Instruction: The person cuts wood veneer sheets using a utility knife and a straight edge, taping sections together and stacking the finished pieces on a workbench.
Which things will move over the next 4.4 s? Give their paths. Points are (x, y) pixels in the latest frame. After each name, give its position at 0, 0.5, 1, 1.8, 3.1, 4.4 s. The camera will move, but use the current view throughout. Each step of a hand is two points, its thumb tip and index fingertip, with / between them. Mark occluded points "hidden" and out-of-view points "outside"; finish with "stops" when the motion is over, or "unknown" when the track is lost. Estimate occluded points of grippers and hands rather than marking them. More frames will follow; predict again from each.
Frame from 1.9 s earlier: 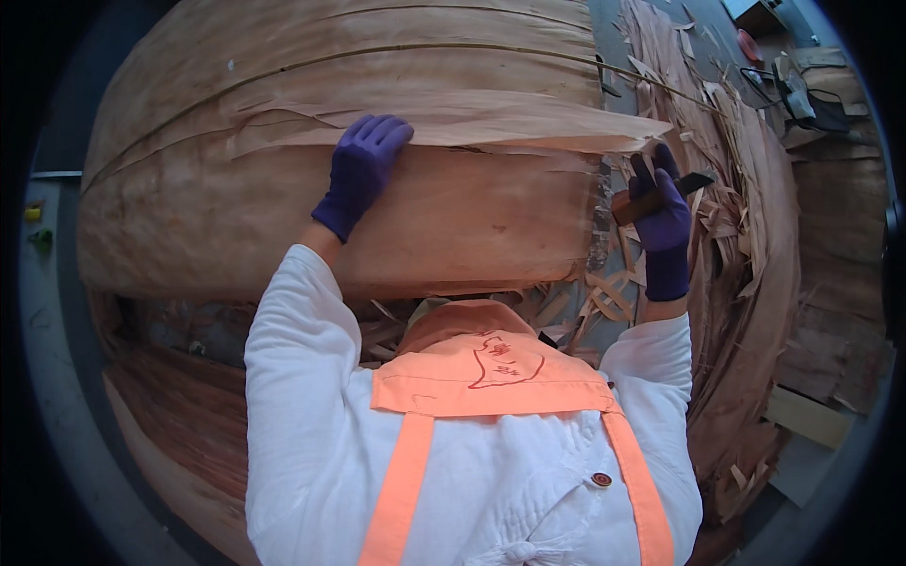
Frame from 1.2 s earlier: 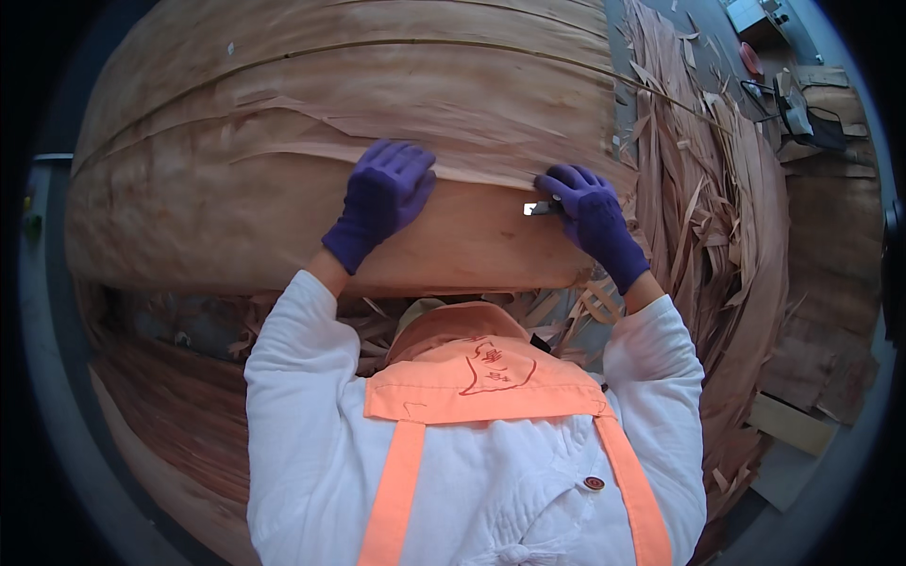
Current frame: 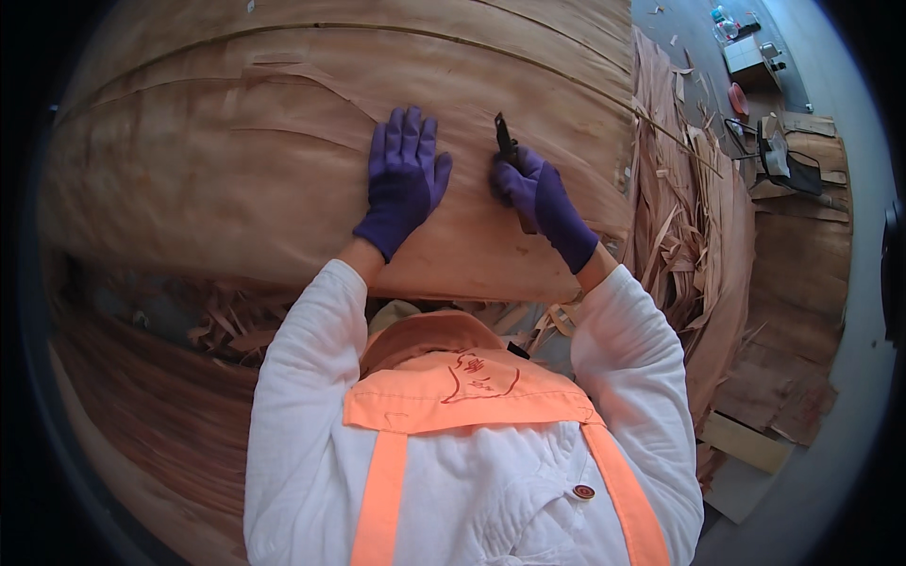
utility knife with brown handle: (510, 153) (458, 149) (465, 162) (518, 190) (461, 135) (580, 203)
long narrow veneer strip: (453, 137) (440, 130) (440, 134) (439, 146) (419, 149) hidden
left hand: (445, 156)/(431, 119) (442, 155)/(428, 116) (443, 155)/(428, 116) (484, 190)/(487, 166) (491, 195)/(492, 168) unknown
right hand: (497, 167)/(495, 166) (457, 168)/(472, 162) (475, 185)/(484, 176) (546, 195)/(546, 187) (484, 138)/(490, 133) (594, 220)/(597, 207)

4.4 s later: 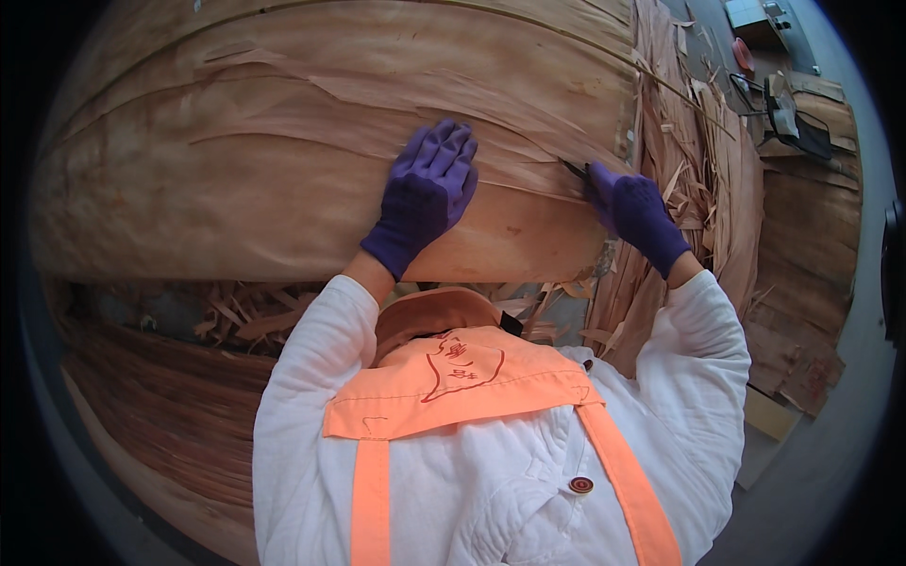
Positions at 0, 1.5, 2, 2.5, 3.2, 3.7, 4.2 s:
utility knife with brown handle: (579, 173) (683, 107) (733, 286) (712, 253) (649, 189) (553, 206) (340, 223)
long narrow veneer strip: hidden (525, 60) (729, 254) hidden hidden hidden hidden
right hand: (595, 191)/(598, 177) (684, 109)/(687, 99) (730, 279)/(724, 282) (710, 237)/(703, 237) (620, 181)/(617, 166) (514, 193)/(511, 180) (305, 210)/(316, 193)

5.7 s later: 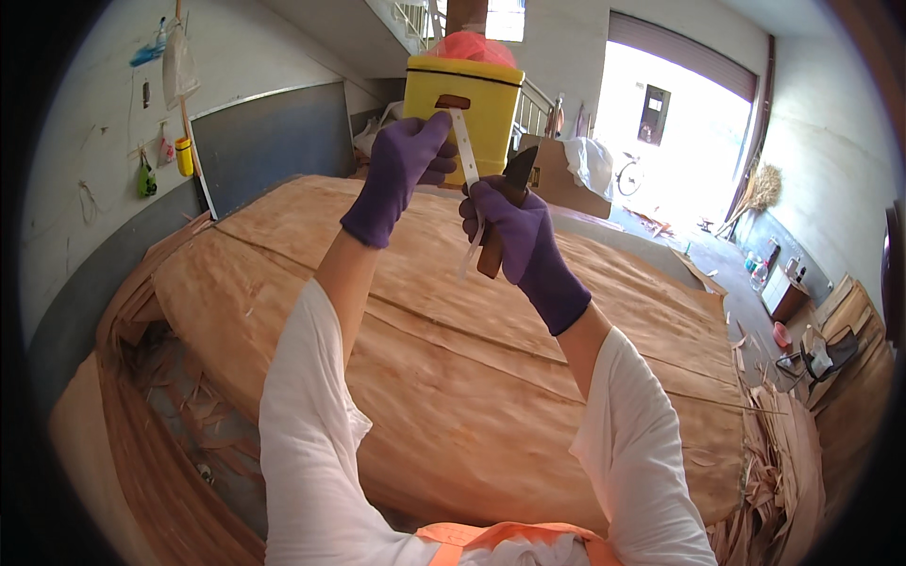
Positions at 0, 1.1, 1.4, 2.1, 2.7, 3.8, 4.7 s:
utility knife with brown handle: (507, 205) (718, 392) (746, 492) (724, 489) (719, 485) (700, 471) (688, 478)
yellow tape dispenser box: (463, 117) (455, 163) hidden hidden hidden hidden hidden
white perforated tape strip: (470, 177) (701, 384) (738, 481) (721, 478) (714, 476) (698, 462) (686, 466)
left hand: (443, 113)/(446, 138) (387, 184)/(387, 194) (555, 337)/(560, 325) (693, 470)/(701, 464) (692, 472)/(706, 465) (673, 456)/(679, 450) (662, 464)/(677, 469)
right hand: (481, 183)/(470, 188) (700, 386)/(692, 388) (741, 480)/(737, 477) (720, 481)/(713, 480) (713, 481)/(707, 481) (696, 463)/(689, 464) (682, 480)/(678, 482)

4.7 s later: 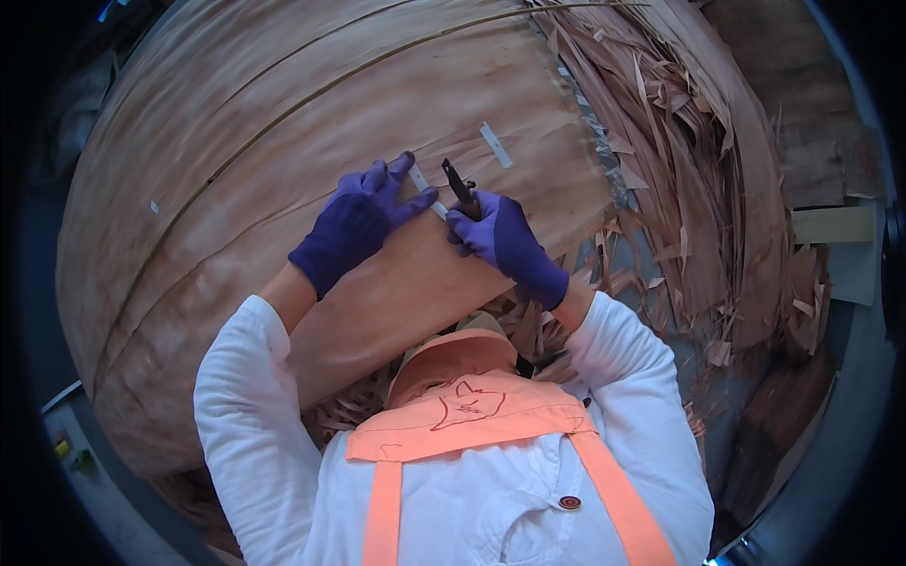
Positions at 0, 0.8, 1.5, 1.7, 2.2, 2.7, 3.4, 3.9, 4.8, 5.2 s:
utility knife with brown handle: (466, 198) (544, 119) (646, 170) (659, 199) (551, 168) (497, 134) (504, 157) (438, 234) (348, 257) (363, 253)
large wood veneer sheet: (283, 127) (283, 127) (283, 127) (283, 127) (247, 181) (214, 209) (194, 241) (201, 225) (114, 382) (114, 382)
white perforated tape strip: (429, 195) (515, 128) (535, 144) (525, 156) stops
left hand: (391, 206)/(433, 191) (484, 172)/(495, 139) (521, 170)/(546, 145) (440, 169)/(445, 125) (212, 321)/(188, 319) (202, 349)/(183, 355) (207, 363)/(184, 368) (192, 378)/(177, 379) unknown
right hand: (450, 213)/(448, 214) (529, 136)/(530, 125) (629, 174)/(625, 170) (642, 190)/(637, 183) (538, 176)/(531, 154) (495, 144)/(486, 116) (490, 170)/(486, 138) (428, 242)/(425, 217) (332, 259)/(323, 246) (343, 249)/(337, 236)

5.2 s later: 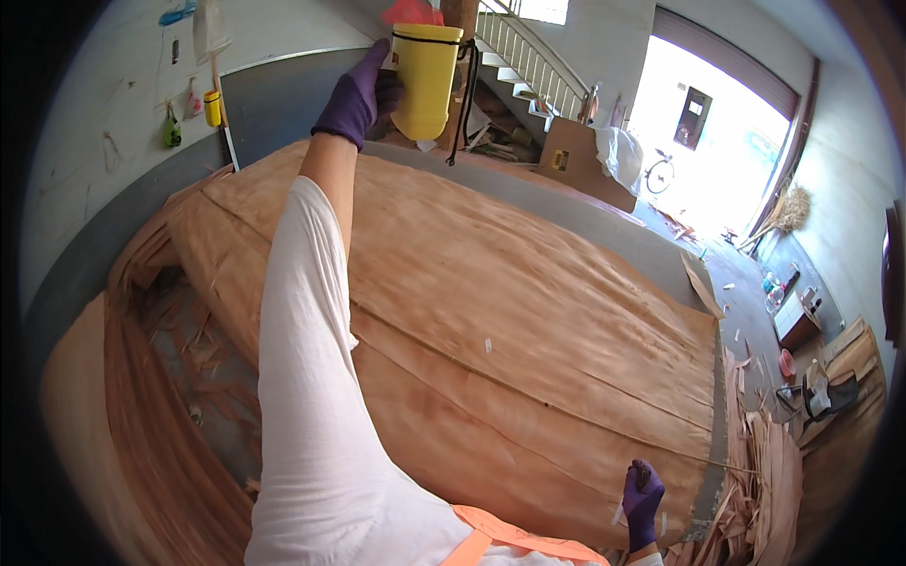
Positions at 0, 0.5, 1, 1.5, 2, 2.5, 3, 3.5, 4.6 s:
utility knife with brown handle: (640, 478) (654, 393) (497, 122) (470, 138) (503, 138) (751, 350) (742, 546) outside (775, 440)
yellow tape dispenser box: (425, 81) (463, 79) (461, 83) (461, 83) (457, 81) (474, 100) (705, 289) (705, 289) hidden
white perforated tape strip: hidden (439, 73) (461, 132) (436, 146) (472, 156) (692, 454) (730, 543) outside (767, 435)
left hand: (386, 39)/(395, 71) (433, 79)/(430, 99) (456, 180)/(462, 206) (373, 114)/(385, 126) (452, 64)/(446, 87) (423, 130)/(417, 135) (669, 470)/(673, 460) unknown
right hand: (634, 470)/(636, 463) (635, 389)/(637, 375) (465, 126)/(461, 128) (430, 126)/(422, 132) (477, 142)/(473, 158) (732, 347)/(730, 349) (735, 541)/(733, 541) outside (771, 440)/(770, 441)

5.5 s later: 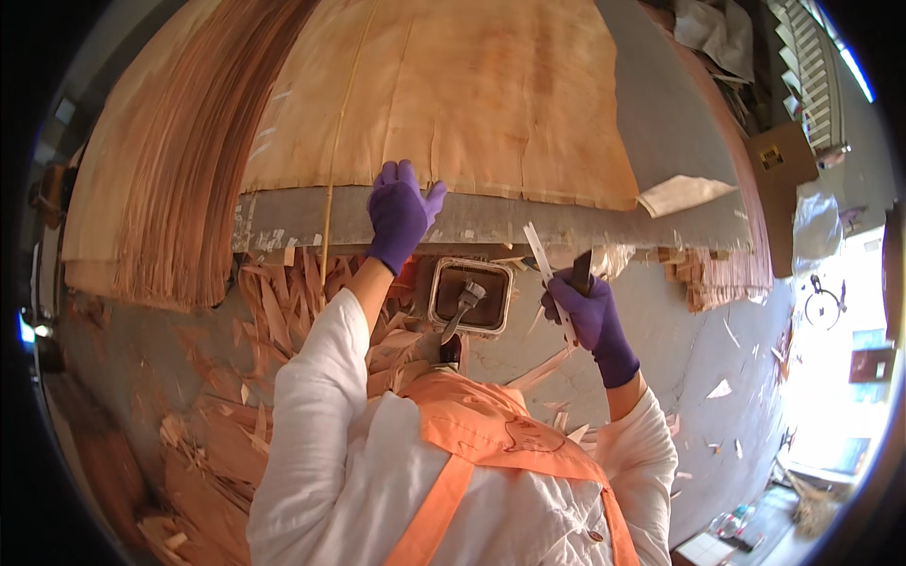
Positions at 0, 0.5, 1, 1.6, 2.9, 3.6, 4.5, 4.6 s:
utility knife with brown handle: (579, 283) (511, 147) (479, 144) (474, 166) (557, 132) (562, 145) (554, 139) (541, 143)
white perforated tape strip: (549, 283) (491, 157) (464, 160) (465, 183) (534, 136) (541, 149) (526, 141) (516, 150)
left hand: (439, 186)/(413, 174) (448, 208)/(416, 186) (434, 176)/(421, 164) (430, 198)/(432, 162) (532, 162)/(521, 143) (530, 161)/(533, 138) (522, 187)/(520, 170) (523, 189)/(520, 175)
right hand: (556, 282)/(551, 288) (490, 150)/(488, 159) (461, 152)/(458, 160) (459, 176)/(461, 185) (538, 133)/(536, 139) (548, 154)/(551, 160) (540, 147)/(534, 147) (529, 154)/(523, 152)

